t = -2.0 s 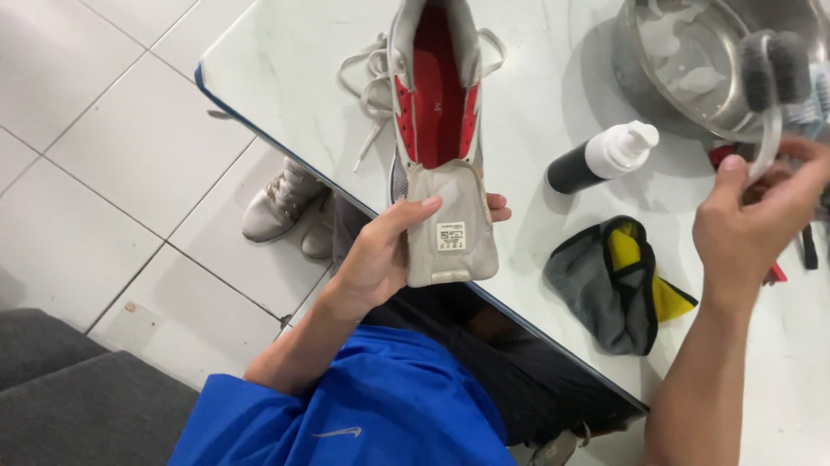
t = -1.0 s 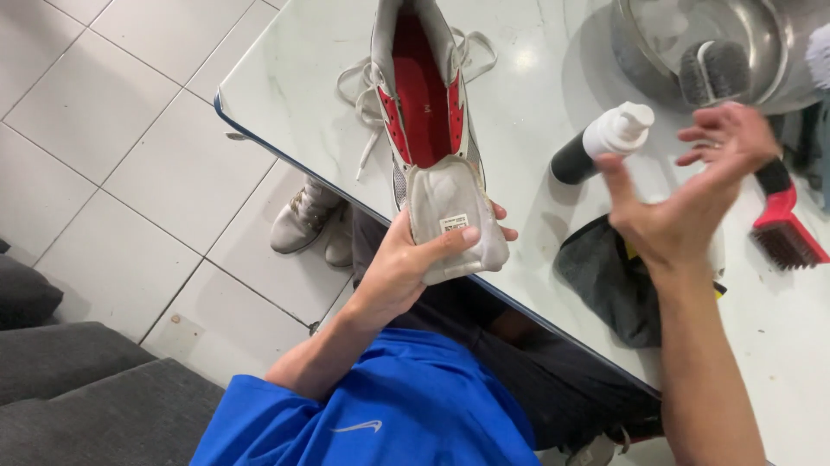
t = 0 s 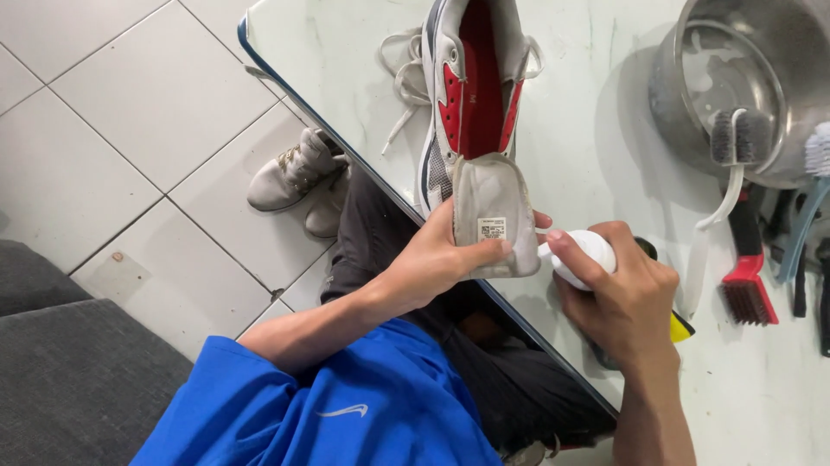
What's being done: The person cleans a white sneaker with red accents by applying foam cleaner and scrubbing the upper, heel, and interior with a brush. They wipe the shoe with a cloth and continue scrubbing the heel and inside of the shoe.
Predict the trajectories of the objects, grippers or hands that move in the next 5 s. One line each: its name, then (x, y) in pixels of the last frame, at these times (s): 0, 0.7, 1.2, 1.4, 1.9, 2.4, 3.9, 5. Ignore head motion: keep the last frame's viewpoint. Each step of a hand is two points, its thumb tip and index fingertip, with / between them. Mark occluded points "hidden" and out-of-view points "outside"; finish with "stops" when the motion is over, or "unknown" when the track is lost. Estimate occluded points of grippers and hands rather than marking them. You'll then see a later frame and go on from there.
white sneaker with red accents: (477, 129) (482, 133) (506, 129) (508, 131) (511, 127) (457, 147) (477, 151) (478, 147)
white-handled brush with gray head: (730, 201) (730, 201) (730, 201) (730, 201) (756, 206) (716, 276) (592, 243) (606, 218)
black and white foam pump bottle: (581, 259) (626, 233) (648, 164) (636, 171) stops
left hand: (514, 247)/(532, 214) (515, 236)/(534, 211) (515, 179)/(556, 165) (519, 185)/(557, 170) (517, 206)/(549, 182) (470, 213)/(506, 200) (484, 242)/(510, 207) (483, 227)/(512, 196)
right hand: (578, 258)/(559, 239) (586, 226)/(637, 194) (627, 172)/(745, 146) (731, 196)/outside (740, 201)/(789, 202) (744, 277)/(719, 282) (588, 226)/(573, 218) (611, 206)/(594, 213)

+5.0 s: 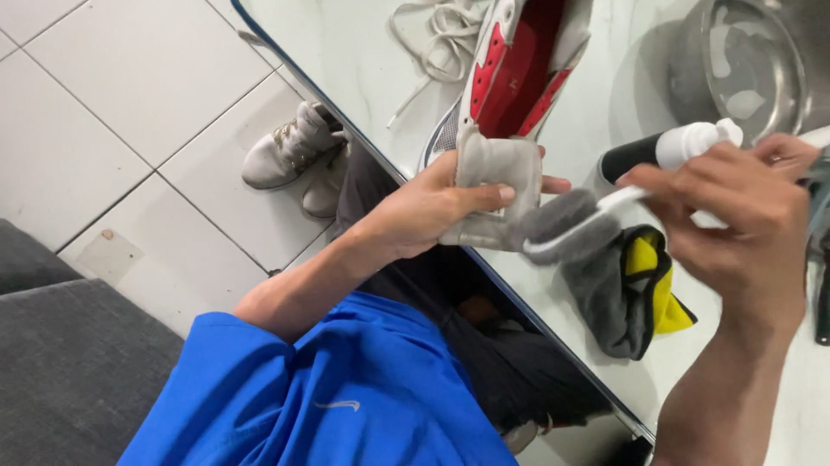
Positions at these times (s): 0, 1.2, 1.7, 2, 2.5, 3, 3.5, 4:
white sneaker with red accents: (512, 114) (516, 85) (528, 78) (531, 81) (521, 85) (512, 84) stops
white-handled brush with gray head: (642, 192) (665, 175) (658, 168) (651, 173) (643, 185) (692, 176) (637, 208) (686, 169)
left hand: (515, 199)/(543, 167) (515, 176)/(544, 140) (526, 166)/(548, 132) (525, 170)/(548, 130) (524, 170)/(550, 134) (520, 174)/(547, 139) stops
right hand: (647, 180)/(630, 186) (644, 166)/(632, 177) (630, 158)/(619, 161) (616, 170)/(609, 170) (621, 178)/(611, 180) (682, 160)/(661, 168) (627, 179)/(610, 184) (681, 150)/(658, 162)

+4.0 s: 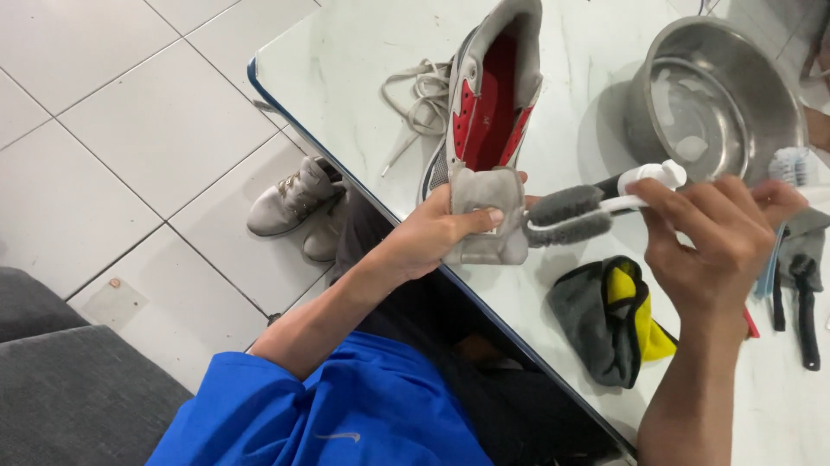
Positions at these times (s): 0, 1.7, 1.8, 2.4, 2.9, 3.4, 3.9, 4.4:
white sneaker with red accents: (489, 136) (484, 138) (495, 132) (519, 142) (452, 138) (455, 129) (450, 140) (450, 140)
white-handled brush with gray head: (648, 201) outside (792, 148) (808, 154) (787, 149) (759, 139) (575, 222) (630, 200)
left hand: (504, 213)/(526, 182) (500, 210)/(529, 187) (508, 211)/(533, 187) (499, 166)/(548, 194) (451, 152)/(510, 193) (466, 155)/(511, 191) (485, 182)/(497, 200) (487, 184)/(488, 195)
right hand: (643, 185)/(624, 195) (806, 170)/outside (772, 173)/(793, 140) (762, 164)/(789, 132) (804, 179)/(786, 144) (773, 155)/(766, 127) (611, 221)/(549, 218) (675, 185)/(628, 188)

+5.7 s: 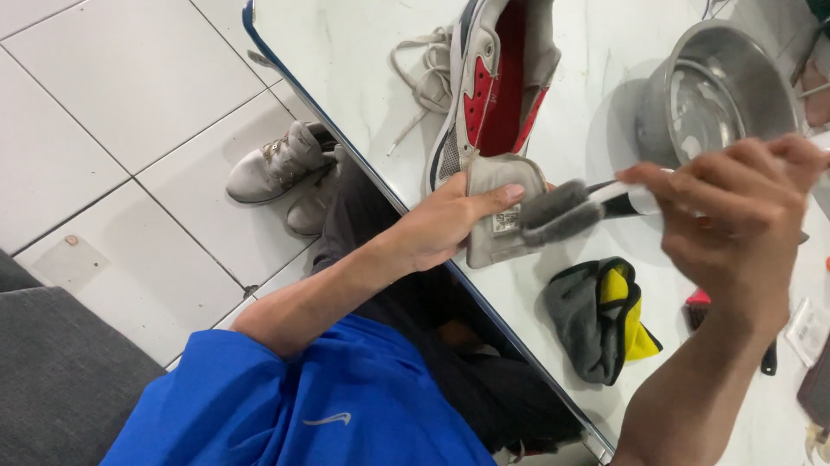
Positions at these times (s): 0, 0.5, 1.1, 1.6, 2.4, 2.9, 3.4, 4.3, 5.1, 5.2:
white-handled brush with gray head: (648, 184) (635, 168) (614, 149) (582, 180) (577, 164) (576, 172) (559, 186) (591, 191) (608, 152) (571, 191)
left hand: (521, 188)/(537, 192) (486, 135)/(567, 189) (467, 126)/(539, 198) (471, 123)/(534, 191) (478, 135)/(545, 206) (488, 143)/(545, 183) (493, 149)/(538, 191) (490, 149)/(546, 203) (489, 155)/(559, 200) (488, 149)/(559, 204)
right hand: (651, 172)/(639, 172) (633, 152)/(624, 151) (581, 138)/(574, 145) (580, 174)/(543, 180) (569, 157)/(543, 165) (546, 158)/(530, 171) (515, 195)/(513, 196) (592, 171)/(556, 178) (595, 128)/(576, 146) (561, 192)/(541, 202)

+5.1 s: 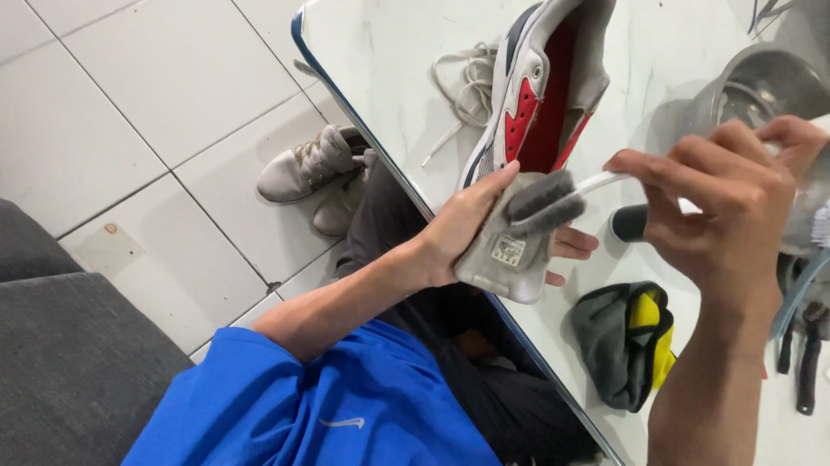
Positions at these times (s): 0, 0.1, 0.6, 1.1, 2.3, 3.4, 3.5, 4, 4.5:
white sneaker with red accents: (534, 142) (535, 139) (529, 140) (529, 146) (551, 149) (526, 151) (525, 150) (537, 153) (537, 155)
white-handled brush with gray head: (642, 168) (600, 205) (640, 163) (591, 199) (640, 201) (643, 271) (686, 269) (603, 264) (613, 267)
left hand: (517, 164)/(587, 214) (517, 158)/(587, 218) (507, 161)/(578, 206) (524, 166)/(556, 216) (490, 140)/(564, 218) (518, 236)/(558, 217) (521, 236)/(556, 214) (529, 231)/(558, 206) (518, 242)/(558, 212)
right hand: (629, 143)/(608, 160) (589, 206)/(568, 214) (622, 150)/(614, 157) (573, 178)/(561, 197) (667, 174)/(611, 191) (665, 239)/(629, 253) (707, 248)/(680, 249) (626, 235)/(570, 260) (616, 231)/(586, 264)

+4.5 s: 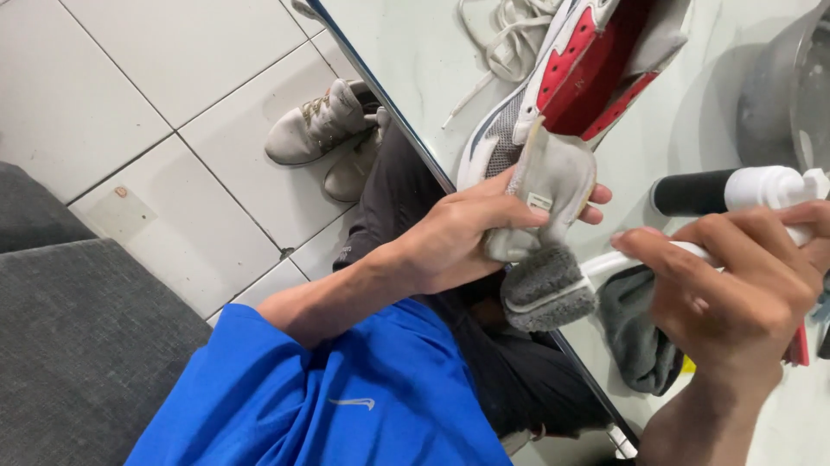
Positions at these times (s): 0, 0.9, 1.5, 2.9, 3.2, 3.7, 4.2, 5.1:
white-handled brush with gray head: (655, 251) (780, 303) (657, 251) (654, 252) (706, 260) (682, 239) (719, 209) (737, 241)
left hand: (542, 220)/(592, 184) (536, 223)/(589, 197) (548, 220)/(598, 204) (546, 209)/(580, 201) (542, 203)/(569, 191) (533, 204)/(528, 201) (530, 205)/(551, 203) (536, 183)/(550, 202)
right hand: (662, 208)/(621, 246) (729, 302)/(744, 241) (649, 230)/(624, 233) (592, 245)/(608, 240) (668, 251)/(700, 234) (611, 238)/(631, 230) (671, 201)/(696, 180) (755, 209)/(713, 208)

